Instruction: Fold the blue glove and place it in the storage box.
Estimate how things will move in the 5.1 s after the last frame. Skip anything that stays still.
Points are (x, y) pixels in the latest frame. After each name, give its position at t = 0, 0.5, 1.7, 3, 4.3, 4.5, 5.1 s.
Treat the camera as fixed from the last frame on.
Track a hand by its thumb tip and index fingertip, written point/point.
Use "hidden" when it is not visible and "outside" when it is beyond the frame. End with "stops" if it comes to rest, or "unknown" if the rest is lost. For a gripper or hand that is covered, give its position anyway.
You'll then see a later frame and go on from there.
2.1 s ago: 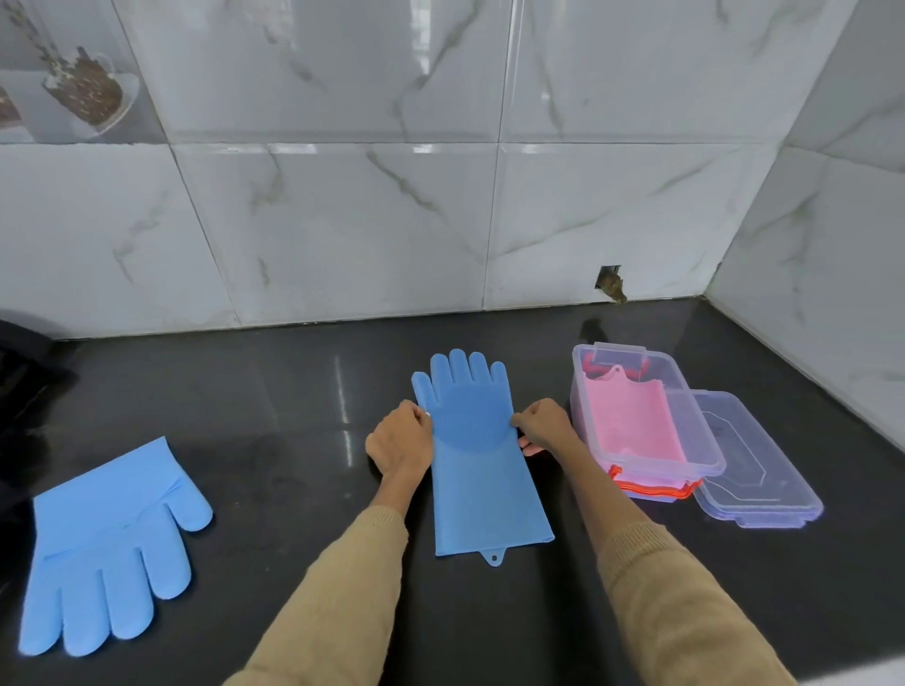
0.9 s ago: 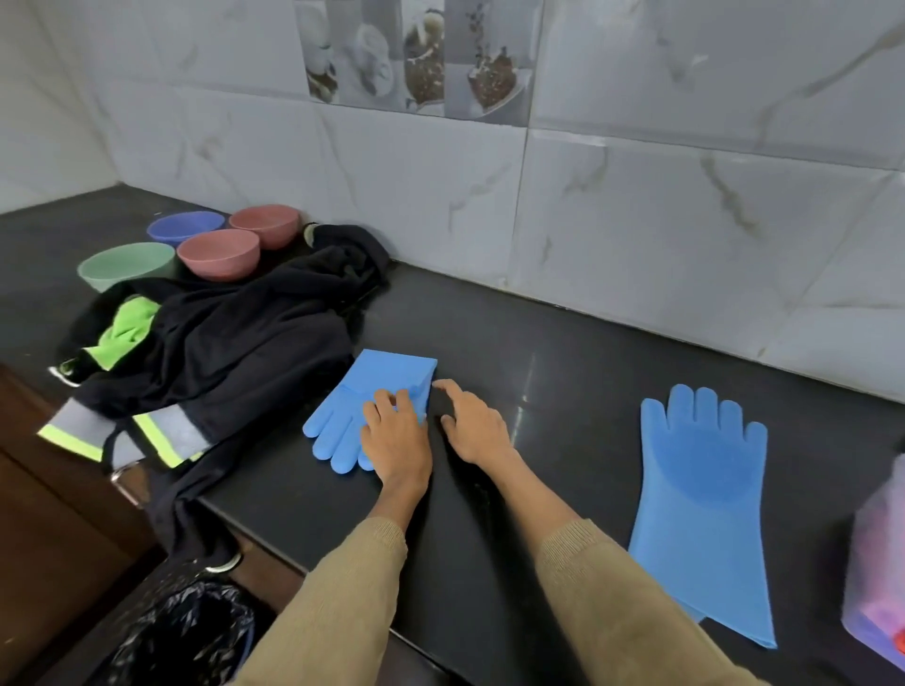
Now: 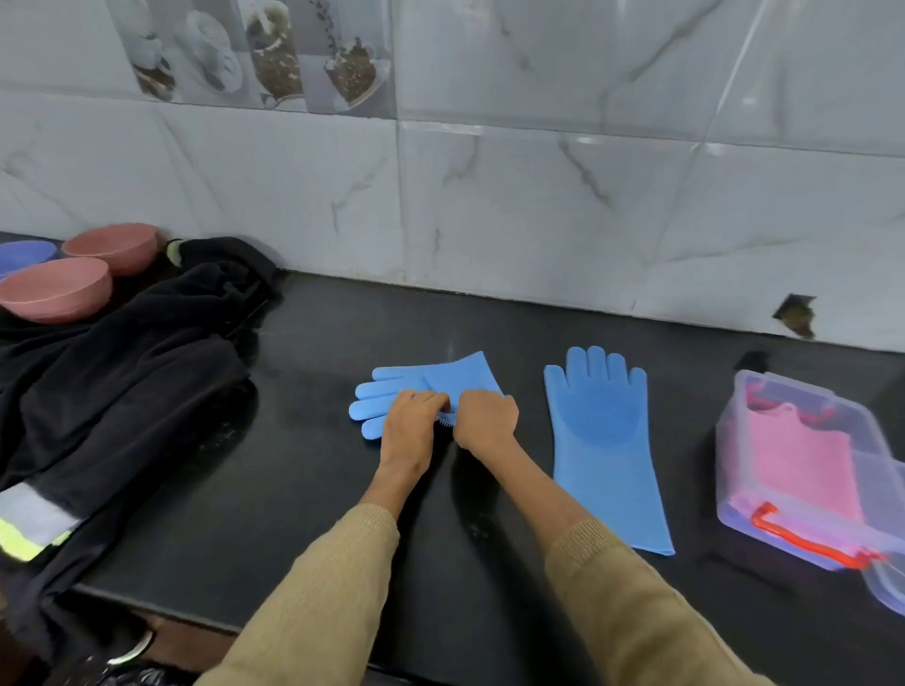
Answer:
blue silicone glove: (428, 393) (438, 413) (524, 415) (476, 406) (477, 431) (485, 427) (488, 430)
left hand: (434, 415)/(443, 419) (388, 414)/(399, 422) (501, 369)/(504, 376) (457, 390)/(448, 355) (505, 422)/(480, 391) (513, 414)/(481, 384) (568, 414)/(547, 409)
right hand: (465, 415)/(467, 408) (483, 451)/(479, 436) (489, 389)/(484, 398) (491, 427)/(519, 385) (621, 413)/(622, 417) (621, 423)/(631, 422) (642, 425)/(644, 424)

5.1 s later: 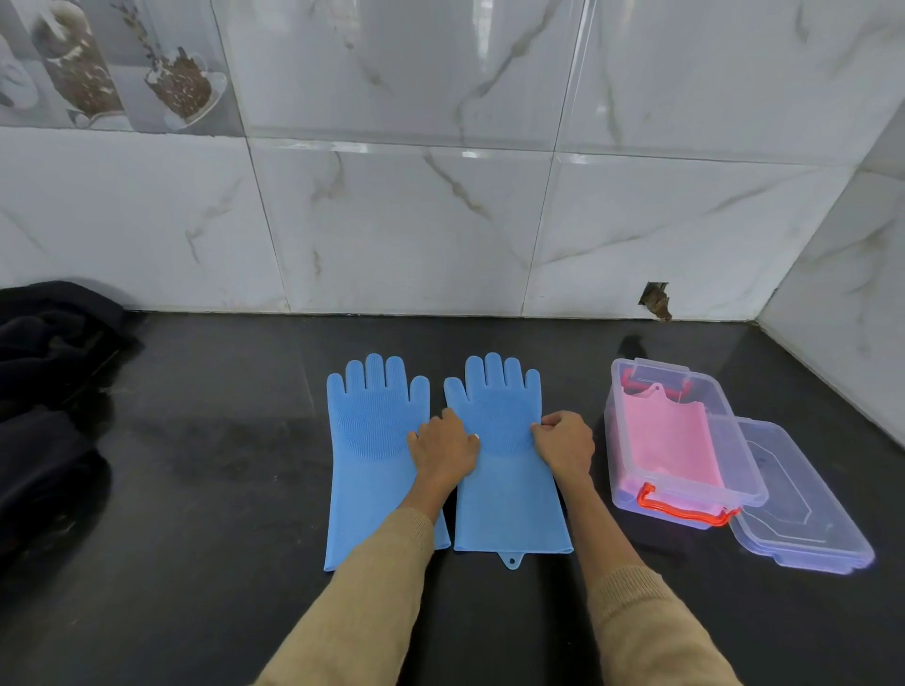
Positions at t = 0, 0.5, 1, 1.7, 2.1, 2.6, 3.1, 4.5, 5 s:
blue silicone glove: (503, 455) (500, 454) (384, 462) (387, 456) (385, 456) (388, 455) (388, 455) (416, 474) (414, 473)
blue silicone glove: (378, 461) (378, 461) (378, 461) (380, 460) (381, 456) (383, 456) (383, 461) (413, 486) (413, 479)
left hand: (471, 427)/(451, 425) (467, 403)/(469, 393) (346, 409)/(355, 391) (323, 404)/(325, 418) (321, 409)/(320, 426) (325, 412)/(323, 434) (340, 448)/(336, 454) (357, 470)/(370, 469) (343, 483)/(377, 461)
right hand: (540, 425)/(543, 424) (526, 410)/(514, 411) (425, 420)/(419, 395) (416, 387)/(422, 394) (422, 392)/(426, 406) (427, 389)/(437, 408) (433, 424)/(441, 434) (473, 463)/(454, 466) (476, 475)/(449, 464)

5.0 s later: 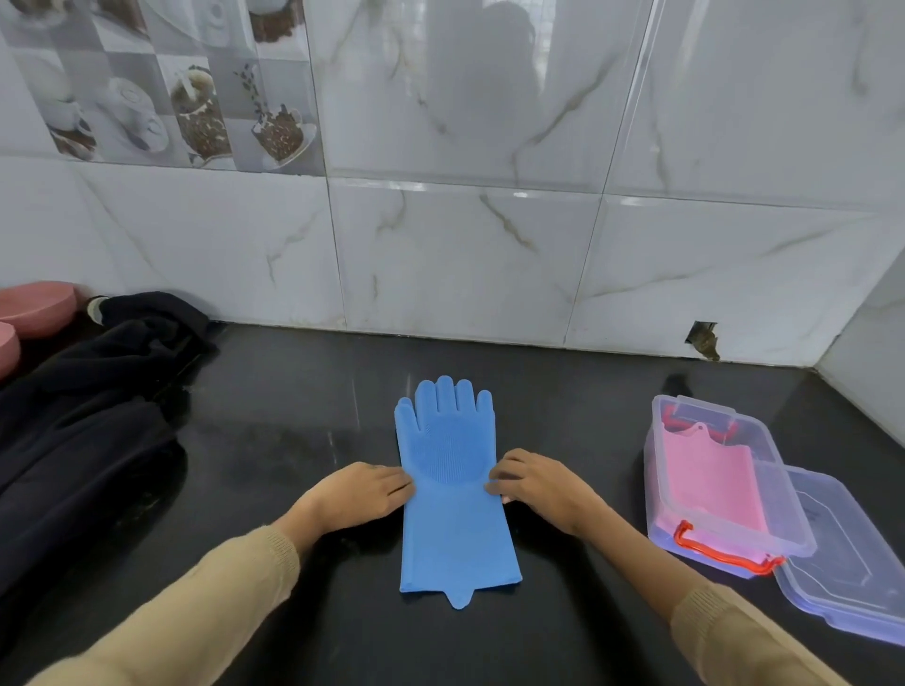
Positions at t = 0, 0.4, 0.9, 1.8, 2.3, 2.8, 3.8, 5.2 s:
blue silicone glove: (452, 488) (449, 482) (447, 420) (444, 421) (451, 422) (450, 424) (464, 461) (678, 437)
blue silicone glove: (452, 491) (449, 485) (447, 420) (444, 420) (451, 422) (450, 424) (464, 461) (679, 437)
clear storage box with red latches: (723, 485) (723, 485) (723, 485) (723, 485) (723, 485) (723, 485) (723, 485) (671, 494)
left hand: (385, 491)/(417, 474) (361, 538)/(400, 515) (399, 429)/(392, 456) (412, 413)/(400, 409) (414, 414)/(403, 414) (408, 417)/(403, 441) (436, 452)/(430, 462) (650, 415)/(644, 371)
right hand: (511, 497)/(485, 484) (509, 480)/(483, 476) (493, 434)/(503, 447) (477, 403)/(487, 393) (488, 435)/(500, 447) (491, 425)/(503, 454) (494, 448)/(509, 458) (719, 433)/(735, 441)

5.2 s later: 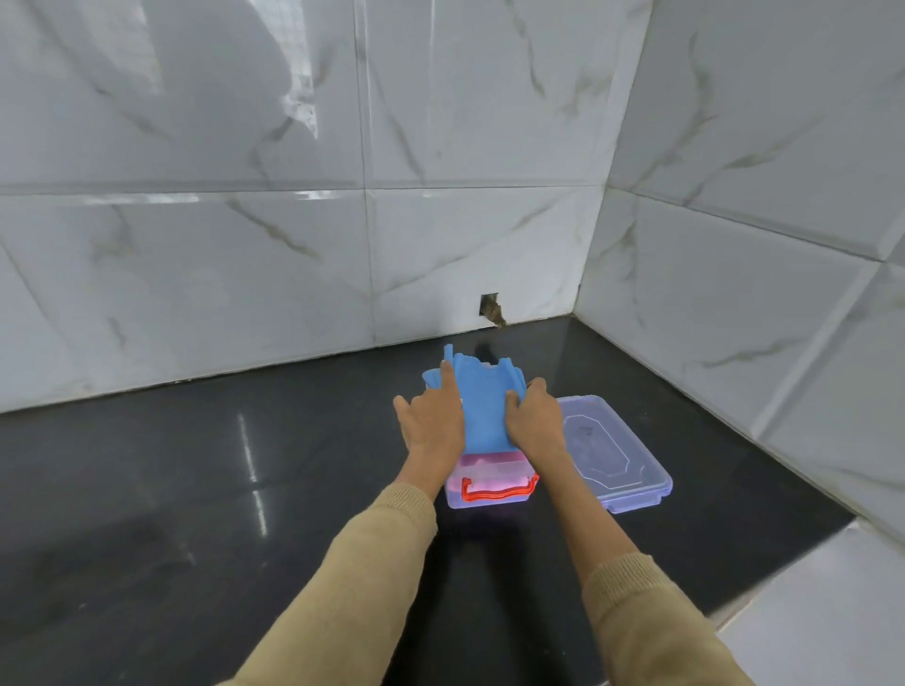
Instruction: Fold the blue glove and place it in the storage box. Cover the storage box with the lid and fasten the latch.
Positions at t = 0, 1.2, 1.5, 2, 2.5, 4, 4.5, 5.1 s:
blue silicone glove: (481, 403) (276, 426) (276, 422) (276, 416) (275, 420) (254, 448) stops
blue silicone glove: (481, 403) (298, 426) (297, 422) (298, 421) (295, 416) (297, 441) hidden hidden
clear storage box with red latches: (488, 455) (288, 455) (273, 460) stops
clear plastic lid: (608, 451) (608, 451) (608, 451) (608, 451) (608, 451) (524, 432) (315, 412) (314, 429)
left hand: (453, 391)/(440, 352) (276, 428)/(251, 416) (299, 460)/(249, 417) (316, 445)/(277, 398) (311, 435)/(283, 395) (500, 439)/(478, 409) (251, 441)/(247, 415) (270, 455)/(265, 440)
right hand: (510, 389)/(524, 392) (329, 414)/(325, 365) (312, 428)/(320, 384) (306, 434)/(306, 391) (298, 437)/(298, 388) (573, 441)/(573, 441) (357, 413)/(345, 409) (352, 421)/(350, 409)

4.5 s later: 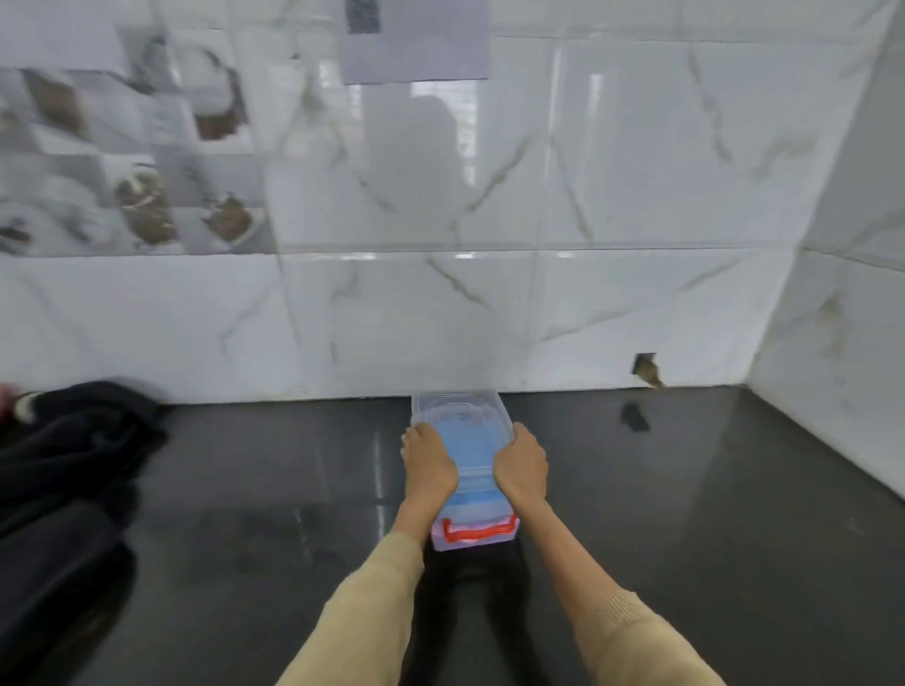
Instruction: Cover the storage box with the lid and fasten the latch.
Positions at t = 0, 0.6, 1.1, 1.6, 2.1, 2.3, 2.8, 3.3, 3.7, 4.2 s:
clear storage box with red latches: (470, 488) (470, 488) (470, 488) (470, 488) (434, 484) stops
clear plastic lid: (464, 443) (465, 458) (428, 476) (433, 486) (433, 471) stops
left hand: (427, 457)/(424, 435) (440, 473)/(436, 458) (390, 430)/(367, 434) (391, 412)/(388, 433) (388, 448)/(367, 471) (384, 456)/(373, 475) (425, 495)/(425, 483) (424, 555)/(421, 501) (427, 552)/(429, 502) (429, 548)/(432, 503)
right hand: (514, 451)/(503, 445) (510, 458)/(507, 446) (468, 422)/(476, 429) (462, 416)/(458, 428) (475, 436)/(495, 452) (472, 436)/(473, 469) (442, 484)/(439, 484) (431, 537)/(449, 497) (426, 557)/(448, 503) (435, 552)/(454, 505)

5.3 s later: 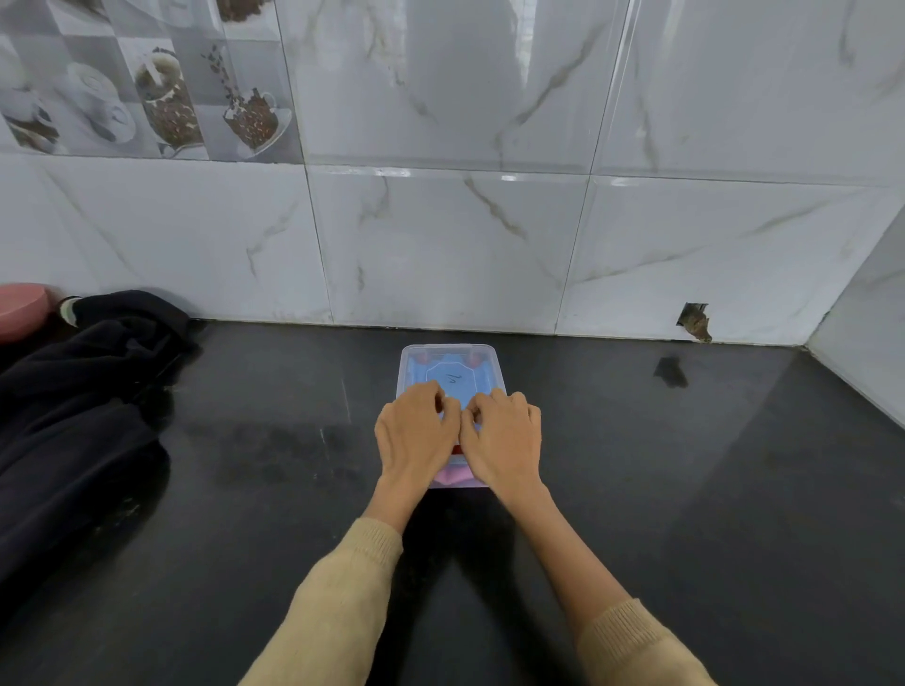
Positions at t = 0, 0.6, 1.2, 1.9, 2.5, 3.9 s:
blue silicone glove: (451, 385) (451, 385) (451, 385) (451, 385) (451, 385) (444, 412)
clear plastic lid: (451, 397) (458, 410) (457, 413) (459, 416) (459, 410) (447, 405)
left hand: (443, 394)/(440, 411) (441, 336)/(432, 349) (437, 331)/(424, 360) (423, 330)/(418, 348) (428, 326)/(422, 313) (384, 406)/(360, 378)
right hand: (468, 403)/(471, 420) (466, 335)/(472, 358) (481, 334)/(481, 359) (478, 328)/(480, 347) (485, 345)/(489, 340) (505, 398)/(501, 393)

